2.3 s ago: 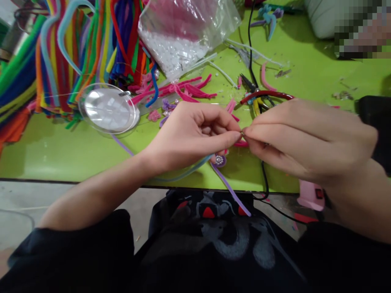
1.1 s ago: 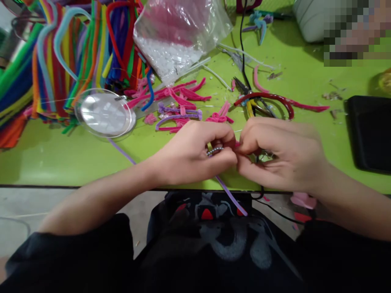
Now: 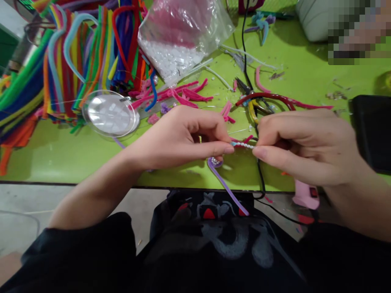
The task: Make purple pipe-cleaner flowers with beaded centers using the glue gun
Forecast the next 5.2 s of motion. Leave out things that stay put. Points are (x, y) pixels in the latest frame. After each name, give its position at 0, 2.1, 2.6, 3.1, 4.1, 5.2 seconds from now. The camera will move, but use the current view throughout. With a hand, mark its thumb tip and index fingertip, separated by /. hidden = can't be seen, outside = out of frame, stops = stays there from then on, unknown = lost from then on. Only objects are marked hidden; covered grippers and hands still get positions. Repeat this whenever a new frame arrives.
light blue beaded pipe cleaner: (237, 145) (211, 141) (207, 138) (212, 135) (209, 141) (210, 142)
left hand: (233, 149)/(224, 153) (223, 143)/(222, 148) (219, 138)/(221, 142) (236, 136)/(229, 138) (237, 134)/(231, 141) (238, 138)/(234, 144)
right hand: (251, 143)/(272, 156) (330, 94)/(353, 95) unknown

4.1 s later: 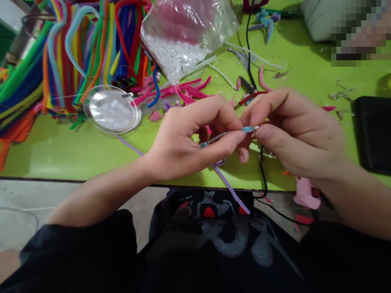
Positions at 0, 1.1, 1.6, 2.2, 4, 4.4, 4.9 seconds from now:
light blue beaded pipe cleaner: (214, 139) (215, 140) (214, 141) (242, 134) (243, 125) (246, 120) (245, 123)
left hand: (243, 132)/(237, 139) (244, 136)/(239, 143) (242, 134)/(237, 143) (260, 157)/(238, 146) (253, 135)/(243, 143) (250, 127)/(243, 140) (264, 132)/(244, 143)
right hand: (252, 127)/(256, 133) (248, 129)/(251, 134) (248, 127)/(249, 135) (244, 136)/(238, 139) (271, 118)/(274, 111) (251, 115)/(247, 118) (249, 117)/(246, 122)

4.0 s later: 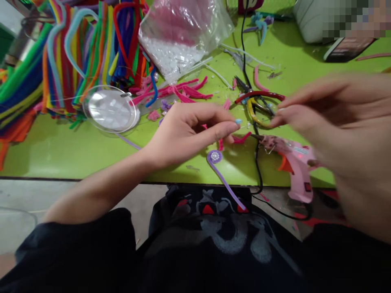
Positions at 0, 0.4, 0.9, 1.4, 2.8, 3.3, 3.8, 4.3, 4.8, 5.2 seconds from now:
light blue beaded pipe cleaner: (237, 122) (239, 117) (239, 120) (242, 125) (200, 148) (192, 168) (179, 175) (223, 158) (221, 157) (217, 158)
purple pipe-cleaner flower with beaded center: (217, 171) (217, 171) (217, 171) (217, 171) (217, 171) (217, 171) (215, 162) (217, 168) (214, 167) (212, 166)
left hand: (246, 131)/(237, 140) (243, 124)/(237, 136) (255, 128)/(238, 139) (249, 141)/(242, 144) (229, 132)/(229, 135) (198, 156)/(206, 155) (203, 161)/(217, 165) (200, 167)/(218, 164) (201, 172)/(216, 165) (204, 171)/(215, 168)
right hand: (264, 116)/(266, 109) (245, 113)/(240, 115) (242, 115)/(239, 119) (241, 127)/(242, 126) (250, 112)/(253, 116) (231, 144)/(233, 145) (233, 154)/(239, 160) (233, 164)/(238, 170) (226, 167)/(231, 175) (231, 167)/(228, 168)

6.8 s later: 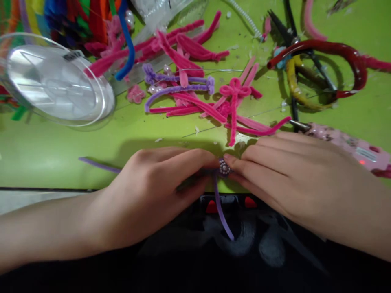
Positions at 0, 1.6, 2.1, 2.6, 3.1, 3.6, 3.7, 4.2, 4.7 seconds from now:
light blue beaded pipe cleaner: (222, 162) (215, 97) (225, 76) (206, 55) (147, 206) (137, 220) (135, 221) (205, 200) (292, 86)
left hand: (205, 173)/(216, 169) (245, 100)/(235, 112) (250, 84)/(265, 97) (242, 54)/(238, 93) (243, 96)/(253, 83) (263, 98)/(246, 112) (264, 104)/(246, 123) (302, 118)/(262, 158) (283, 109)/(247, 132)
right hand: (241, 174)/(236, 167) outside unknown

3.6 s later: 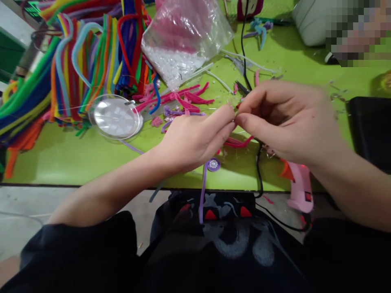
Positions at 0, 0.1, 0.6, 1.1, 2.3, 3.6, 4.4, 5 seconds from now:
light blue beaded pipe cleaner: (156, 191) (156, 190) (197, 175) (233, 120) (232, 110) (224, 115) (219, 106) (222, 108)
left hand: (227, 125)/(223, 132) (228, 127)/(222, 137) (238, 132)/(225, 151) (233, 129)/(221, 141) (221, 114)/(226, 128) (220, 118)/(219, 122) (222, 105)/(215, 113) (222, 109)/(216, 116)
right hand: (232, 119)/(243, 124) (233, 120)/(245, 126) (237, 124)/(253, 134) (253, 109)/(262, 121) (274, 86)/(277, 99) (332, 94)/(337, 94) (324, 95)/(331, 91) (326, 96)/(329, 96)

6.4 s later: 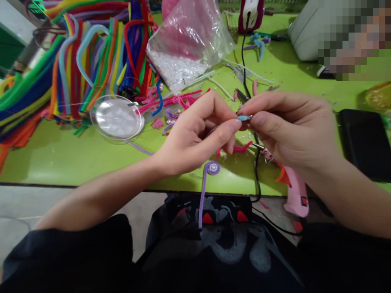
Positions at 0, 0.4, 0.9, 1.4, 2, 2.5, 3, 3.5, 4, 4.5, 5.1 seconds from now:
light blue beaded pipe cleaner: (241, 119) (241, 121) (241, 125) (238, 122) (240, 118) (237, 124) (238, 127) (240, 122) (240, 125) (242, 127) (223, 128)
left hand: (263, 120)/(229, 128) (267, 123)/(231, 128) (264, 128)/(232, 133) (244, 123)/(242, 131) (246, 118)/(232, 123) (238, 121)/(233, 127) (242, 124)/(232, 131) (265, 119)/(233, 130) (260, 127)/(233, 135) (259, 125)/(235, 137) (249, 129)/(241, 134)
right hand: (242, 117)/(244, 109) (242, 121)/(249, 112) (245, 125)/(242, 125) (245, 126)/(237, 121) (336, 129)/(348, 125) (348, 127)/(349, 135) (307, 113)/(306, 105) (250, 119)/(249, 116) (248, 127)/(244, 124) (249, 128)/(239, 131) (245, 129)/(252, 132)

